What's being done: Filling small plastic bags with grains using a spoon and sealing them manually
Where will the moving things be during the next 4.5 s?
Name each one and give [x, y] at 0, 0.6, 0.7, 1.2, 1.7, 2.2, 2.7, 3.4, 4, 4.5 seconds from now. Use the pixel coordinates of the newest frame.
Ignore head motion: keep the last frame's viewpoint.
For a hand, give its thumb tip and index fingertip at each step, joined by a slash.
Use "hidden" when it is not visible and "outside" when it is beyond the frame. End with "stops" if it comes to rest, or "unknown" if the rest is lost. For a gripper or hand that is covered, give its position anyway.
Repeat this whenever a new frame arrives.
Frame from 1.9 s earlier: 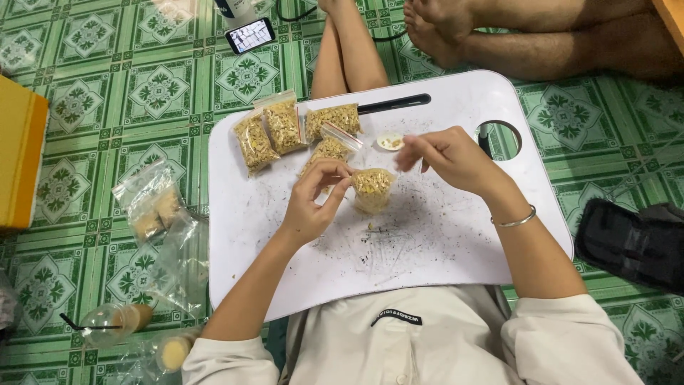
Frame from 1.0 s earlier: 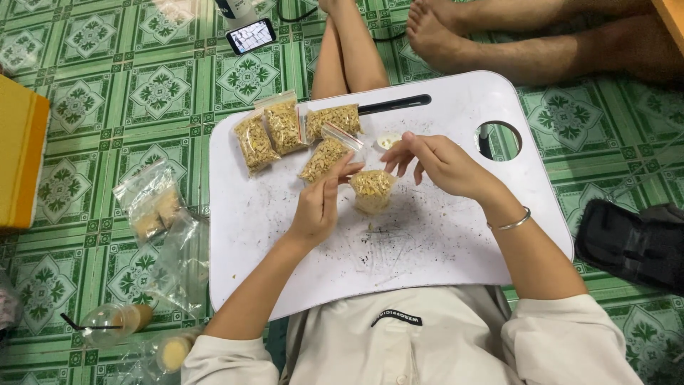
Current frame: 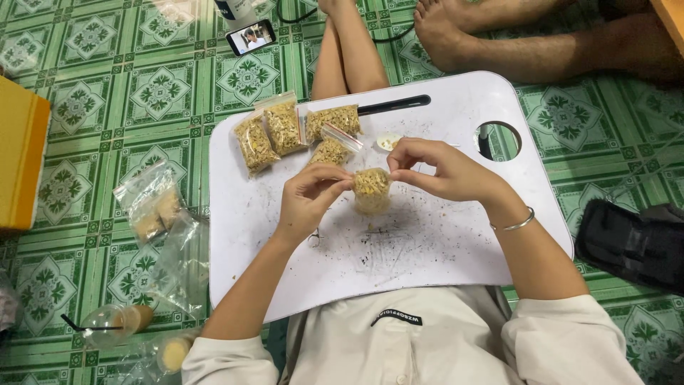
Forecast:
left hand: [349, 183]/[348, 177] [345, 183]/[344, 180] [347, 184]/[348, 181] [344, 181]/[345, 177] [344, 185]/[345, 183] [354, 190]/[348, 178] [352, 185]/[351, 181] [380, 221]/[359, 163] [378, 211]/[366, 169] [351, 186]/[352, 170]
right hand: [394, 176]/[393, 175] [398, 178]/[398, 178] [397, 178]/[395, 180] [400, 177]/[395, 182] [402, 179]/[404, 184] [395, 192]/[395, 180] [397, 186]/[398, 182] stops

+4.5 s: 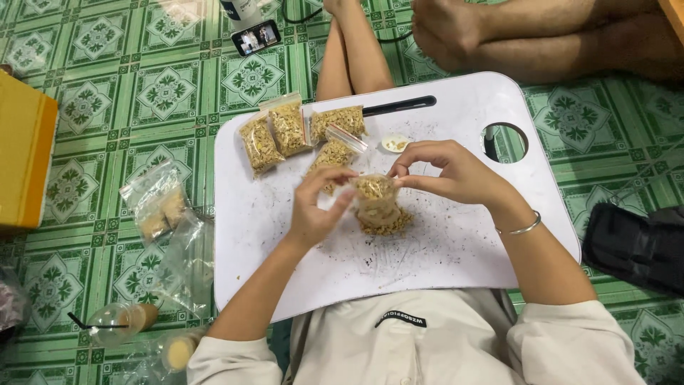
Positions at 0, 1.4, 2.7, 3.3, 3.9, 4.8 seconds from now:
left hand: [355, 189]/[355, 173] [353, 185]/[350, 181] [356, 189]/[356, 185] [352, 193]/[354, 190] [356, 194]/[363, 193] [352, 193]/[355, 186]
right hand: [398, 185]/[400, 183] [402, 179]/[401, 175] [410, 183]/[408, 181] [408, 191]/[412, 187] [408, 190]/[408, 194] [404, 183]/[414, 181]

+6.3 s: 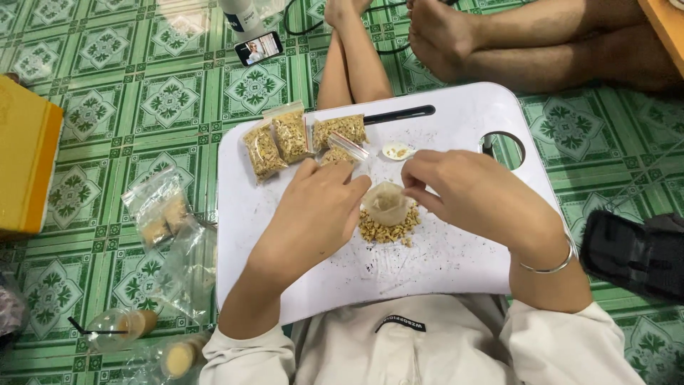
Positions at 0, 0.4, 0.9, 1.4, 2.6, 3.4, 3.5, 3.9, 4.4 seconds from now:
left hand: [359, 202]/[361, 188] [358, 197]/[357, 189] [364, 210]/[367, 194] [356, 210]/[359, 202] [311, 214]/[307, 175] [369, 195]/[366, 192] [371, 193]/[366, 188] [365, 188]/[360, 182] [360, 194]/[364, 184]
right hand: [408, 195]/[418, 188] [416, 194]/[423, 189] [400, 214]/[391, 191] [397, 200]/[398, 200] [393, 193]/[390, 190] [412, 190]/[413, 186] [413, 193]/[411, 189] [405, 186]/[405, 181] [410, 175]/[407, 168]

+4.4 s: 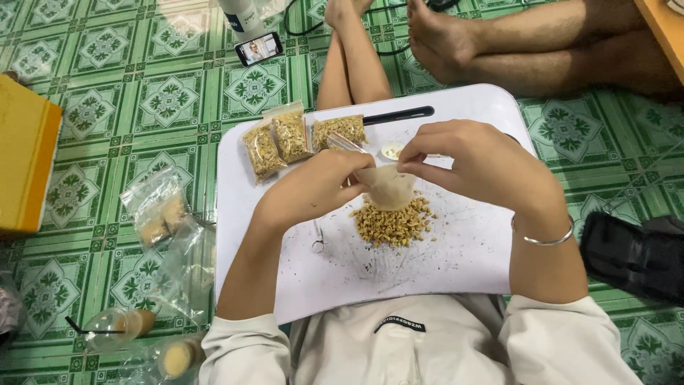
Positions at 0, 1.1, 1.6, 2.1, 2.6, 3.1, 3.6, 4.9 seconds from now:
small clear zip bag of grains: [389, 186] [384, 191] [385, 165] [385, 158] [384, 164] [378, 165] [434, 109] [482, 107]
small clear zip bag of grains: [343, 144] [343, 144] hidden hidden hidden hidden [345, 162] [336, 207]
left hand: [360, 191]/[364, 180] [361, 182]/[376, 158] [362, 179]/[366, 163] [375, 171]/[391, 138] [357, 167]/[377, 127] [354, 166]/[375, 123] [348, 166]/[347, 137] [336, 231]/[342, 184]
right hand: [410, 172]/[407, 164] [410, 179]/[403, 175] [415, 164]/[409, 158] [396, 168]/[402, 164] [415, 156]/[412, 155] [408, 168]/[408, 163] [461, 98]/[459, 89] [348, 191]/[348, 203]

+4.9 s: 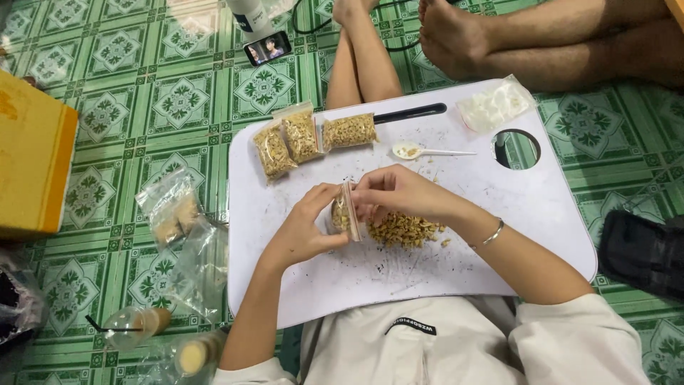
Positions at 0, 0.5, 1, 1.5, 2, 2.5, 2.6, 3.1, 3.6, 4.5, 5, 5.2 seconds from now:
small clear zip bag of grains: [344, 213] [342, 221] [341, 220] [343, 219] [350, 223] [340, 219] [336, 221] [330, 222] [333, 230] [347, 209] [395, 208] [389, 201]
left hand: [345, 237]/[350, 189] [342, 246]/[351, 199] [344, 246]/[350, 200] [357, 230]/[327, 228] [347, 224]/[334, 241] [339, 223]/[329, 245] [334, 224]/[325, 247] [326, 232]/[322, 246] [347, 268]/[327, 193] [361, 233]/[356, 204] [371, 229]/[393, 188] [366, 220]/[377, 183]
right hand: [356, 196]/[357, 208] [351, 207]/[351, 211] [352, 207]/[351, 208] [352, 206]/[351, 214] [349, 207]/[355, 217] [345, 216]/[354, 235] [341, 223]/[350, 237] [340, 226]/[353, 237] [344, 224]/[361, 234] unknown

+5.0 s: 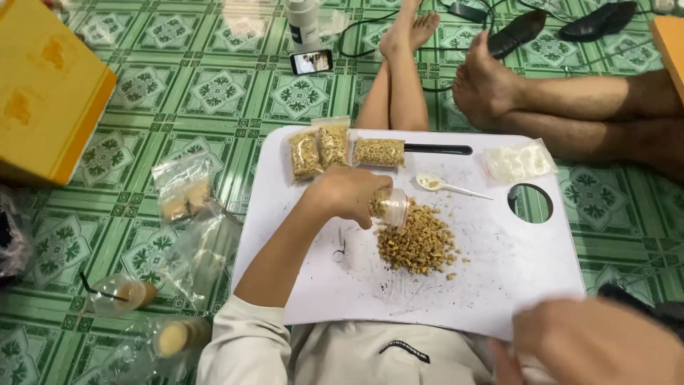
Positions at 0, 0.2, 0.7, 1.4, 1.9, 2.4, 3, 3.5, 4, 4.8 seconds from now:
small clear zip bag of grains: [387, 206] [382, 200] [356, 193] [349, 181] [373, 193] [371, 196] [378, 197] [382, 196] [378, 194] [381, 190]
left hand: [363, 225]/[386, 188] [359, 217]/[371, 182] [360, 201]/[352, 187] [375, 203]/[377, 183] [360, 207]/[362, 200] [340, 196]/[328, 202] [342, 201]/[338, 206] [347, 195]/[348, 192] [353, 186]/[349, 188] [356, 185]/[352, 193]
right hand: [501, 325]/[526, 323] [435, 249]/[436, 217] [389, 168]/[379, 155] [362, 161]/[352, 164] [368, 161]/[368, 163] [382, 166]/[379, 170] [400, 186]/[394, 182] [403, 180]/[390, 174] [405, 188]/[400, 184] [407, 181]/[406, 180]

